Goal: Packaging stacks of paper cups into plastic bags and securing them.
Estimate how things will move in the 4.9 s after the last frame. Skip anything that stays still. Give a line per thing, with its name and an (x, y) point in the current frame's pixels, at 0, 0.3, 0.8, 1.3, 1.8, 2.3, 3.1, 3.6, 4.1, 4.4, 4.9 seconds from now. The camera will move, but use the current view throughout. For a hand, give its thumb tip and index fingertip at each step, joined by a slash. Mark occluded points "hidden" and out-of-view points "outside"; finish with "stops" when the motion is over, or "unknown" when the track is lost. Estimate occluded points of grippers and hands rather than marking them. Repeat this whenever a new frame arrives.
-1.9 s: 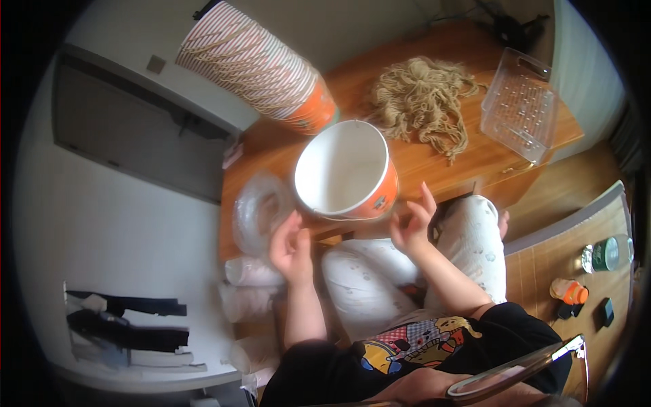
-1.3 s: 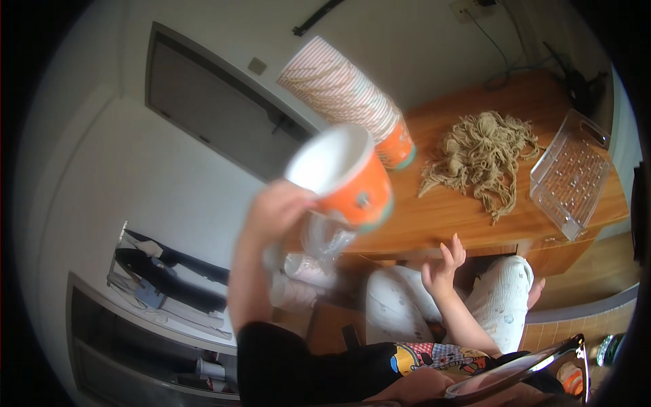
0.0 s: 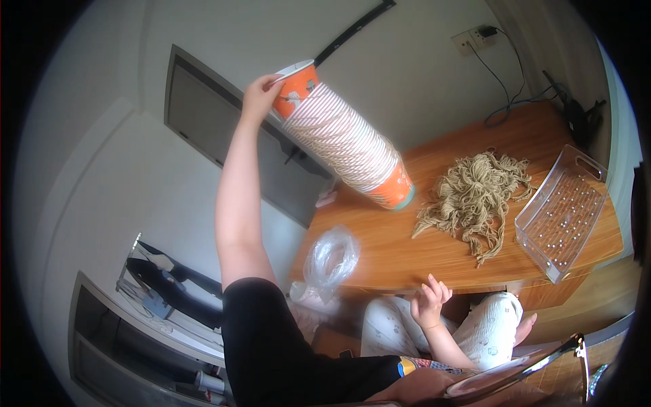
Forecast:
tall stack of paper cups: (349, 146) (349, 146) (349, 146) (349, 146) (351, 145) (334, 148) (308, 185) (355, 184) (241, 204) (250, 219) (274, 208)
left hand: (281, 82)/(282, 77) (278, 91)/(279, 87) (278, 97)/(279, 100) (284, 99)/(281, 103) (307, 88)/(311, 107) (289, 92)/(285, 91) (296, 213)/(267, 206) (300, 181)/(322, 156) (215, 204)/(234, 172) (222, 215)/(239, 188) (234, 194)/(256, 171)
right hand: (419, 295)/(422, 287) (421, 295)/(423, 287) (421, 294)/(424, 287) (419, 293)/(423, 287) (420, 294)/(424, 289) (420, 293)/(421, 285) (361, 239)/(397, 186) (361, 232)/(396, 180) (240, 230)/(223, 155) (243, 235)/(226, 176) (259, 218)/(267, 152)

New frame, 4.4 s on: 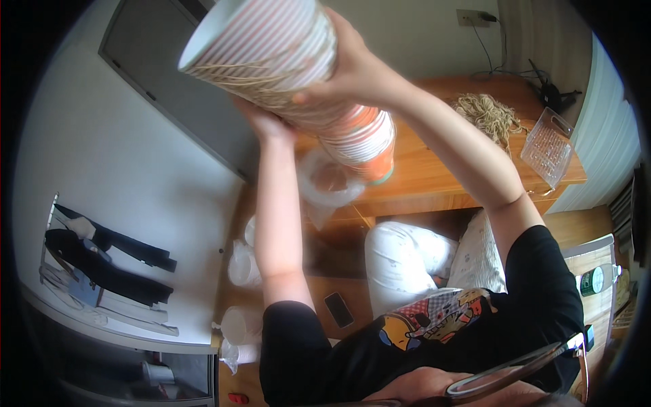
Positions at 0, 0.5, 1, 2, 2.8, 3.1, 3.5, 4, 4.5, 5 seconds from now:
tall stack of paper cups: (300, 81) (318, 82) (328, 91) (327, 91) (356, 81) (355, 77) (357, 72) (363, 75) (360, 76) (362, 82)
left hand: (226, 86)/(258, 55) (246, 65)/(276, 47) (269, 73)/(297, 64) (292, 103)/(316, 90) (331, 87)/(347, 75) (295, 86)/(314, 66) (284, 57)/(310, 39) (262, 46)/(269, 22) (302, 81)/(314, 73) (383, 158)/(368, 114)
right hand: (298, 94)/outside (316, 81)/(338, 13) (327, 90)/(349, 39) (353, 115)/(365, 58) (403, 83)/(400, 69) (398, 71)/(402, 54) (380, 49)/(389, 27) (363, 27)/outside (404, 72)/(409, 38) (404, 153)/(413, 91)

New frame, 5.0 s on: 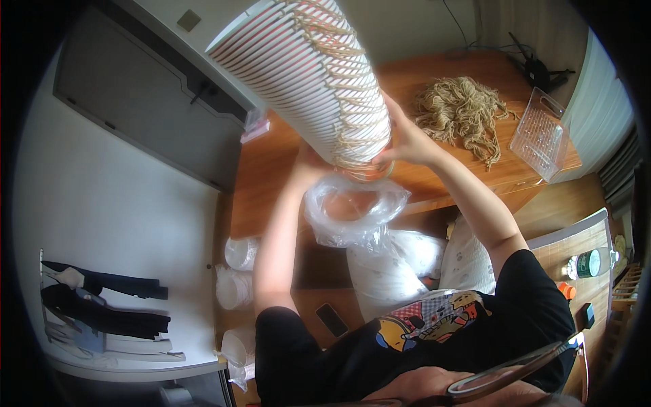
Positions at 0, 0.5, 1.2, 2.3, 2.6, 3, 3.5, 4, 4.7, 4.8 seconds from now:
tall stack of paper cups: (315, 86) (296, 78) (282, 133) (285, 105) (284, 104) (290, 90) stops
clear plastic bag: (355, 209) (355, 209) (355, 209) (355, 209) (355, 209) (355, 209) (335, 188) (321, 173) (338, 169) (339, 169)
left hand: (351, 171)/(328, 121) (321, 165)/(288, 109) (323, 215)/(287, 174) (329, 184)/(306, 145) (324, 184)/(296, 144) (286, 178)/(288, 174) (289, 174)/(298, 174) (257, 139)/(264, 149) (269, 137)/(279, 142) (271, 136)/(280, 142)
right hand: (374, 166)/(378, 89) (367, 152)/(369, 54) (357, 201)/(347, 122) (363, 172)/(361, 95) (355, 175)/(352, 102) (381, 135)/(384, 133) (371, 126)/(373, 128) (346, 84)/(350, 77) (373, 118)/(372, 119) (375, 124)/(373, 124)

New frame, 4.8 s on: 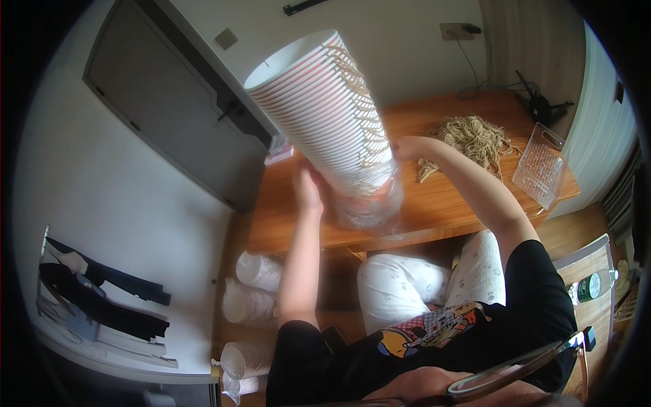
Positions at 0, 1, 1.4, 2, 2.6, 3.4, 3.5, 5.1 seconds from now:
clear plastic bag: (361, 193) (355, 177) (355, 179) (362, 181) (366, 175) (375, 184) (376, 183) (357, 115)
left hand: (301, 160)/(309, 165) (274, 124)/(282, 127) (266, 125)/(273, 124) (320, 157)/(299, 146) (304, 144)/(295, 143) (343, 168)/(340, 151) (344, 168)/(341, 152) (231, 45)/(228, 64)
right hand: (392, 157)/(391, 158) (387, 112)/(384, 116) (391, 142)/(387, 131) (394, 141)/(389, 130) (377, 115)/(380, 109) (390, 152)/(387, 138) (391, 153)/(389, 139) (340, 12)/(342, 11)

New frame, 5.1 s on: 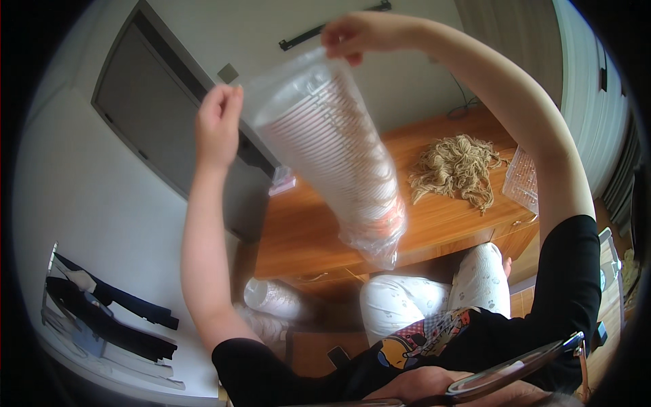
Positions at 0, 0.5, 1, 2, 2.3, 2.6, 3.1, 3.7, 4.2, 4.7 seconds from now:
tall stack of paper cups: (338, 153) (338, 153) (338, 153) (338, 153) (322, 165) (326, 168) (337, 159) (333, 170) (341, 166) (338, 166)
clear plastic bag: (334, 153) (314, 127) (323, 142) (326, 148) (325, 149) (326, 154) (333, 146) (339, 153) (348, 148) (345, 148)
left hand: (237, 89)/(235, 105) (141, 31)/(148, 29) (246, 151)/(220, 136) (323, 192)/(331, 186) (324, 189)/(330, 180) (324, 193)/(323, 181) (358, 222)/(352, 206) (350, 223)/(339, 197) (349, 233)/(346, 230) (347, 236)/(342, 228)
right hand: (327, 56)/(329, 53) outside (369, 14)/outside (390, 220)/(391, 210) (380, 257)/(382, 228) (396, 246)/(397, 232) (396, 226)/(398, 219) (409, 209)/(404, 207) (411, 208)/(409, 205) (428, 204)/(420, 197)

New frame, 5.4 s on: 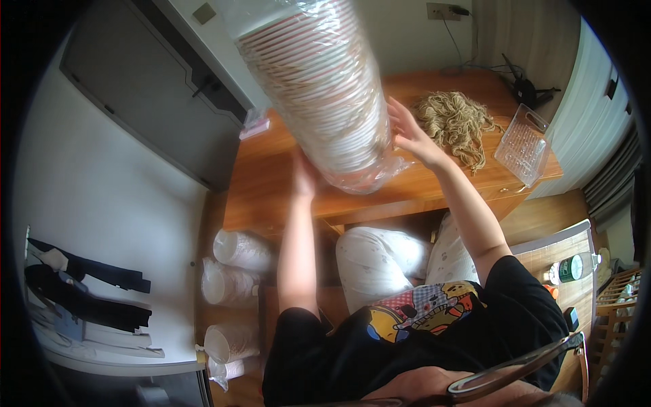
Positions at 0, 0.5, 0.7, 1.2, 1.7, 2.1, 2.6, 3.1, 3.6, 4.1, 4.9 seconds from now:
tall stack of paper cups: (325, 94) (329, 93) (345, 88) (339, 92) (336, 93) (335, 92) (339, 89) (343, 89) (341, 85) (342, 86) (344, 91)
clear plastic bag: (322, 86) (326, 85) (343, 82) (338, 90) (334, 89) (333, 88) (338, 85) (340, 84) (336, 72) (329, 50) (330, 50)
left hand: (302, 147)/(310, 134) (291, 121)/(294, 105) (293, 111)/(299, 95) (285, 119)/(306, 104) (344, 188)/(343, 168) (351, 161)/(349, 145) (349, 159)/(340, 147) (301, 105)/(306, 90) (281, 80)/(297, 68) (246, 50)/(273, 29) outside
right hand: (391, 140)/(390, 103) (388, 101)/(380, 85) (393, 91)/(381, 76) (401, 77)/(385, 70) (416, 126)/(409, 107) (400, 165)/(396, 138) (402, 159)/(396, 136) (394, 100)/(400, 68) (371, 64)/(385, 33) (375, 14)/outside outside

